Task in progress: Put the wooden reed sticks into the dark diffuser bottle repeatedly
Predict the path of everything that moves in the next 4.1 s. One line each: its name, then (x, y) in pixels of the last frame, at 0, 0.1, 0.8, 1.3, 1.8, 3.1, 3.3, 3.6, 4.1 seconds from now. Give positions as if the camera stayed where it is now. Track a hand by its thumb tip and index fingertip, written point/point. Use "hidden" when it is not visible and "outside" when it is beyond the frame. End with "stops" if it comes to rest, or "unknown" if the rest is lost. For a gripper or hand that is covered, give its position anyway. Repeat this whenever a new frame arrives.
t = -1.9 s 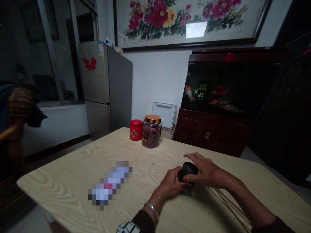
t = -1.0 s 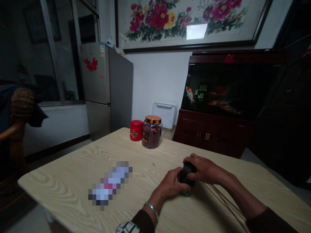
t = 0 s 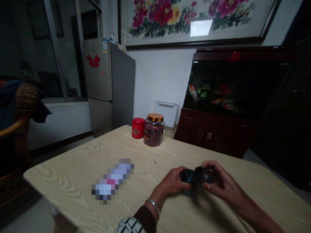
round black bottle cap: (205, 177) (199, 198) (188, 214) stops
wooden reed stick: hidden hidden hidden (223, 188) (222, 176) (192, 153) stops
right hand: (202, 182)/(202, 169) (199, 202)/(203, 189) (222, 193)/(222, 187) (218, 181)/(217, 184) (221, 173)/(220, 176) (201, 152)/(200, 156) (210, 164)/(213, 168) (214, 181)/(215, 181) (213, 180)/(215, 181)

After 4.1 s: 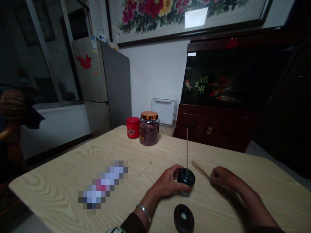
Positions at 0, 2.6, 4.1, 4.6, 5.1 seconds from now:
wooden reed stick: (215, 183) (188, 149) hidden hidden hidden
wooden reed stick: hidden (214, 177) (189, 149) hidden hidden
wooden reed stick: hidden hidden hidden (214, 185) (214, 175)
right hand: (213, 179)/(215, 180) (211, 172)/(216, 175) (194, 162)/(195, 165) (214, 183)/(212, 182) (210, 174)/(212, 175)

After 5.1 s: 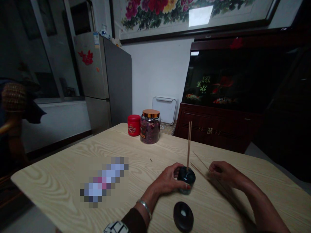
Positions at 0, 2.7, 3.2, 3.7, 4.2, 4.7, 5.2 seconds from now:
wooden reed stick: hidden (231, 137) (193, 148) hidden hidden hidden hidden
wooden reed stick: hidden (218, 192) (218, 192) (214, 186) (217, 166) (221, 135) (196, 145)
right hand: (210, 173)/(213, 174) (227, 139)/(230, 138) (192, 152)/(193, 152) (216, 182)/(214, 183) unknown

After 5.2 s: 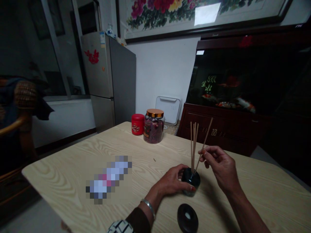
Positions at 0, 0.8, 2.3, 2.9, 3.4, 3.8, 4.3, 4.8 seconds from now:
dark glass diffuser bottle: (190, 182) (191, 182) (190, 156) (196, 160) (196, 160) (196, 160) (196, 160) (189, 157)
bunch of wooden reed sticks: hidden (193, 147) (196, 131) (202, 132) (202, 132) (202, 132) (202, 132) (196, 133)
left hand: (195, 193)/(192, 172) (195, 193)/(193, 171) (179, 167)/(179, 160) (192, 178)/(184, 181) (209, 110)/(194, 77) (192, 153)/(183, 121) (182, 157)/(178, 133) (177, 158)/(175, 153)
right hand: (202, 151)/(204, 152) (198, 180)/(192, 166) (194, 158)/(197, 150) (206, 174)/(214, 189) outside (300, 161)/(267, 121) (254, 158)/(243, 133) (186, 154)/(192, 147)

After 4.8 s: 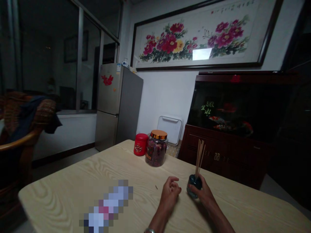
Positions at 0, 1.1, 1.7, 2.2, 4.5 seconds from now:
dark glass diffuser bottle: (194, 186) (193, 212) stops
round black bottle cap: outside outside outside outside (198, 199)
bunch of wooden reed sticks: (200, 159) (230, 176) (226, 215) outside outside
left hand: (182, 187)/(179, 180) outside/(195, 200) outside/(195, 201) (201, 230)/(194, 199) outside/(197, 200)
right hand: (191, 182)/(196, 174) (231, 193)/(236, 201) (227, 229)/(225, 221) outside/(200, 212) (210, 190)/(205, 177)

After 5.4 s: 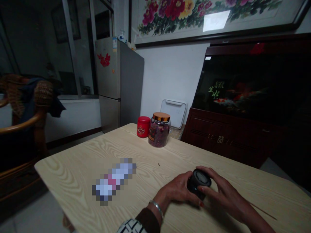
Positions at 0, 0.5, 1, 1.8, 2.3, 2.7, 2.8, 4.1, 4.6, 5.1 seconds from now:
dark glass diffuser bottle: (196, 188) (199, 194) (200, 199) (200, 199) (200, 199) (200, 199) (200, 199) (199, 194) stops
round black bottle cap: (202, 177) (204, 182) stops
left hand: (203, 210)/(202, 178) (201, 221)/(203, 176) (186, 187)/(178, 198) (194, 106)/(206, 154) (179, 142)/(185, 172) (181, 158)/(186, 167) (189, 172)/(190, 168) (207, 215)/(203, 184) stops
right hand: (201, 185)/(197, 169) (206, 191)/(209, 167) (240, 203)/(234, 221) unknown

